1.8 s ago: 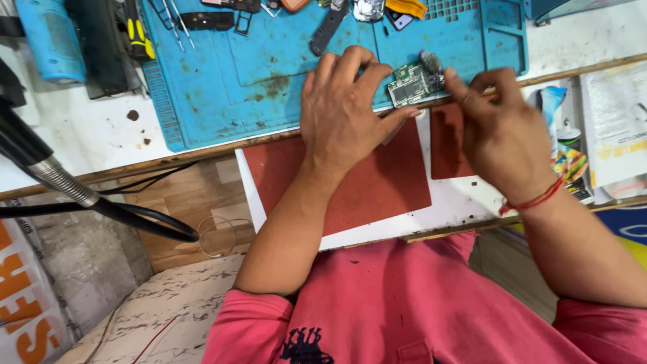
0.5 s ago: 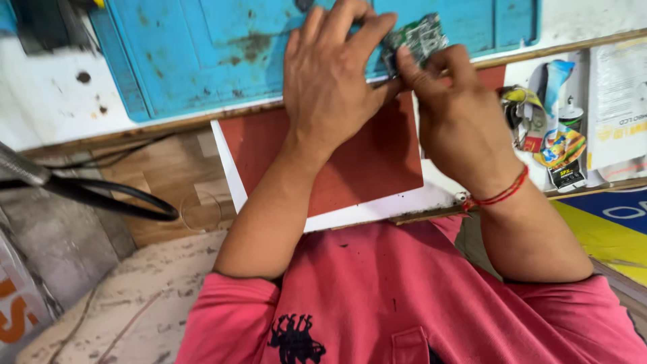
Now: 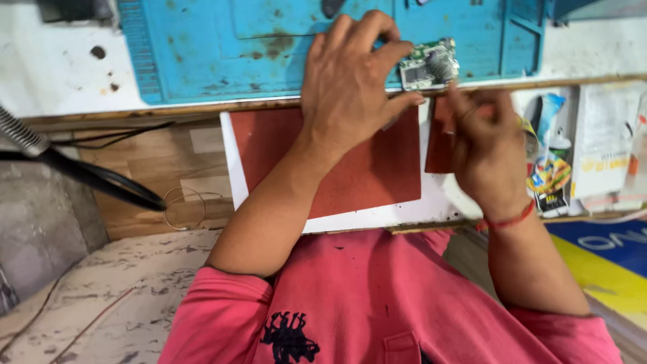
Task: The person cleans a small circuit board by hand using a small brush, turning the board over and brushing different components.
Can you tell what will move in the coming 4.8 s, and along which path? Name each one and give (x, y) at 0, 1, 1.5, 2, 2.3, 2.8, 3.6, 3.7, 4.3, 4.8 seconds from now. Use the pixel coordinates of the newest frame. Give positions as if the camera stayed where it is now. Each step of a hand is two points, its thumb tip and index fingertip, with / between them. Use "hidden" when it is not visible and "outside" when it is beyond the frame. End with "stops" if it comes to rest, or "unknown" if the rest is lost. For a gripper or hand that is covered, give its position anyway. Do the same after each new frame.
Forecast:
small green circuit board: (427, 65) (438, 66) (437, 73) (431, 73) (431, 61) (439, 70) (435, 71) (444, 64) (434, 65) (429, 70)
small cleaning brush: (444, 73) (433, 83) (431, 86) (420, 73) (421, 77) (424, 97) (453, 73) (457, 66) (414, 89) (447, 64)
left hand: (416, 101)/(410, 50) (423, 103)/(408, 64) (423, 106)/(404, 56) (419, 103)/(403, 47) (415, 100)/(407, 53) (419, 104)/(407, 68) (418, 104)/(406, 69) (418, 102)/(411, 68) (413, 100)/(405, 64) (420, 103)/(403, 68)
right hand: (458, 126)/(442, 93) (470, 127)/(446, 94) (463, 121)/(436, 89) (467, 118)/(434, 83) (462, 115)/(435, 87) (467, 138)/(442, 101) (464, 120)/(459, 81) (459, 139)/(453, 88) (459, 136)/(440, 92) (469, 109)/(460, 71)

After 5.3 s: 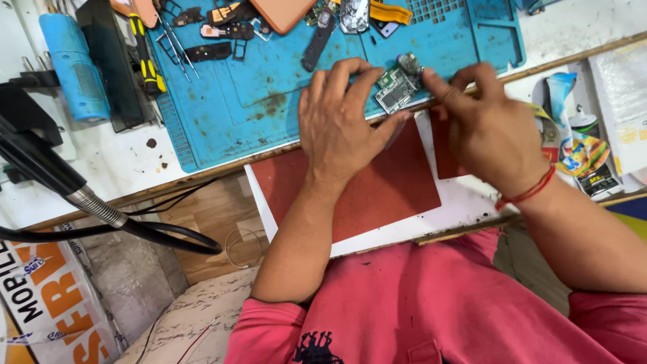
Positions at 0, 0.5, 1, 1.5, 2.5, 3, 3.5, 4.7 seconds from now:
small green circuit board: (398, 88) (404, 82) (403, 82) (408, 85) (408, 90) (410, 88) (412, 96) (409, 84)
small cleaning brush: (414, 68) (394, 86) (401, 102) (401, 112) (409, 93) (423, 89) (435, 83) (431, 74)
left hand: (400, 119)/(382, 75) (394, 121)/(377, 61) (399, 119)/(381, 78) (398, 120)/(382, 76) (404, 124)/(389, 80) (402, 122)/(387, 88) stops
right hand: (444, 124)/(419, 92) (434, 131)/(400, 102) (445, 132)/(417, 106) (450, 141)/(417, 114) (480, 96)/(432, 85) (457, 140)/(438, 104) (455, 139)/(435, 103) (454, 124)/(434, 91)

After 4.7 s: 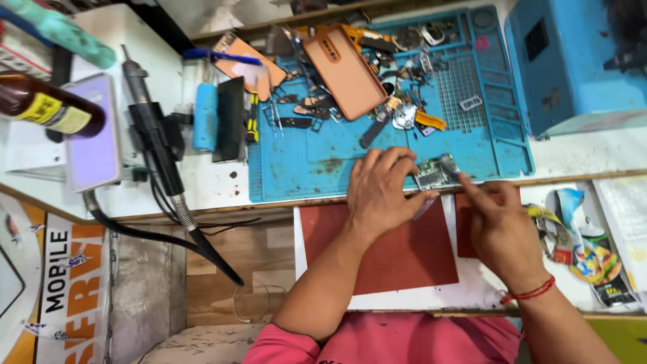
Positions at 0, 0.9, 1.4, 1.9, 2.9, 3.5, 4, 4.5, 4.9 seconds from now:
small cleaning brush: (453, 170) (428, 185) (430, 186) (438, 182) (448, 173) (431, 189) (432, 187) (438, 182) (436, 178)

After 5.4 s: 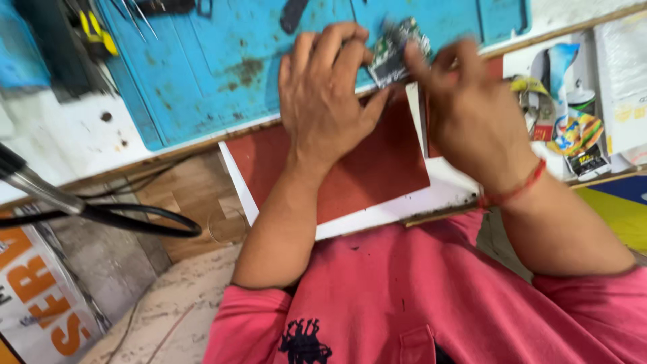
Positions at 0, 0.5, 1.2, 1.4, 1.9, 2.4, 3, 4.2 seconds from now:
small cleaning brush: (400, 40) (418, 54) (418, 53) (405, 76) (421, 58) (414, 56) (375, 78) (411, 45)
left hand: (394, 93)/(367, 65) (389, 96)/(364, 67) (388, 98)/(366, 71) (387, 99)/(365, 72) (388, 98)/(365, 71) (386, 97)/(365, 69) (383, 95)/(362, 50) (389, 96)/(361, 64)
right hand: (437, 104)/(414, 67) (442, 112)/(424, 73) (442, 112)/(420, 82) (440, 116)/(419, 86) (452, 112)/(432, 79) (424, 110)/(412, 84) (431, 106)/(398, 73) (440, 101)/(418, 66)

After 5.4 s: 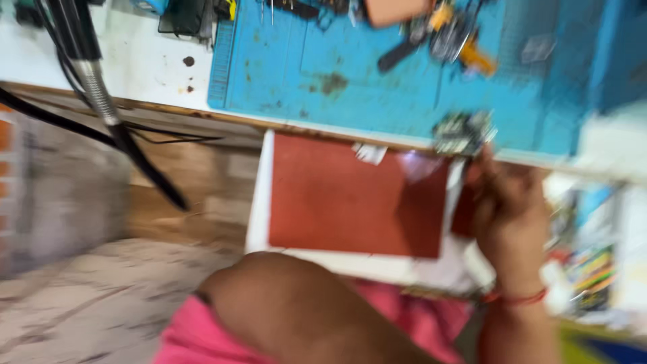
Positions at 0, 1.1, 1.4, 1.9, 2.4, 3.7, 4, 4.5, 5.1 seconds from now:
small green circuit board: (461, 133) (484, 73) (483, 78) (479, 74) (482, 72) (482, 75) (478, 76) (481, 75) (484, 71)
small cleaning brush: (479, 135) (486, 86) (528, 60) (520, 61) (506, 73) (470, 94) (518, 66) (500, 54) (475, 49)
left hand: (503, 340)/(511, 265) (473, 104)/(468, 55) (467, 108)/(460, 67) (477, 101)/(463, 61) (473, 99)/(460, 58) (466, 103)/(459, 63) (467, 106)/(458, 65) (461, 101)/(452, 60) (464, 102)/(460, 58)
right hand: (497, 173)/(487, 138) (505, 146)/(509, 94) (507, 146)/(510, 91) (508, 144)/(506, 91) (504, 148)/(503, 95) (505, 152)/(502, 98) (515, 144)/(511, 92) (509, 136)/(498, 82) (506, 142)/(488, 79)

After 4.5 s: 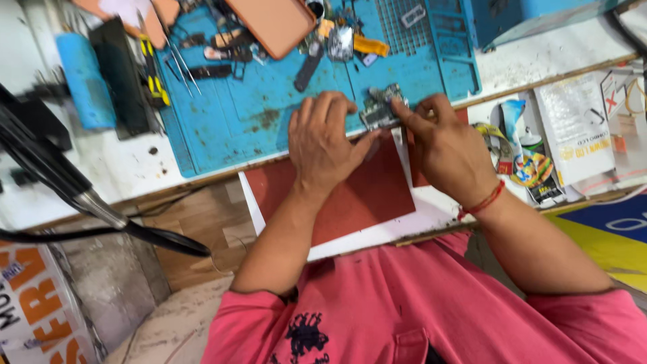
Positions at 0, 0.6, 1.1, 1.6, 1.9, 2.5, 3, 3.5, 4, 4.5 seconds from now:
small cleaning brush: (382, 97) (365, 100) (399, 112) (400, 108) (375, 126) (390, 105) (373, 114) (381, 124) (376, 129) (375, 129)
right hand: (416, 145)/(390, 115) (417, 149)/(383, 116) (426, 158)/(403, 130) (424, 154)/(403, 124) (420, 151)/(396, 120) (422, 148)/(392, 121) (416, 146)/(386, 120) (417, 155)/(389, 126) (414, 152)/(395, 128) (421, 149)/(398, 123)

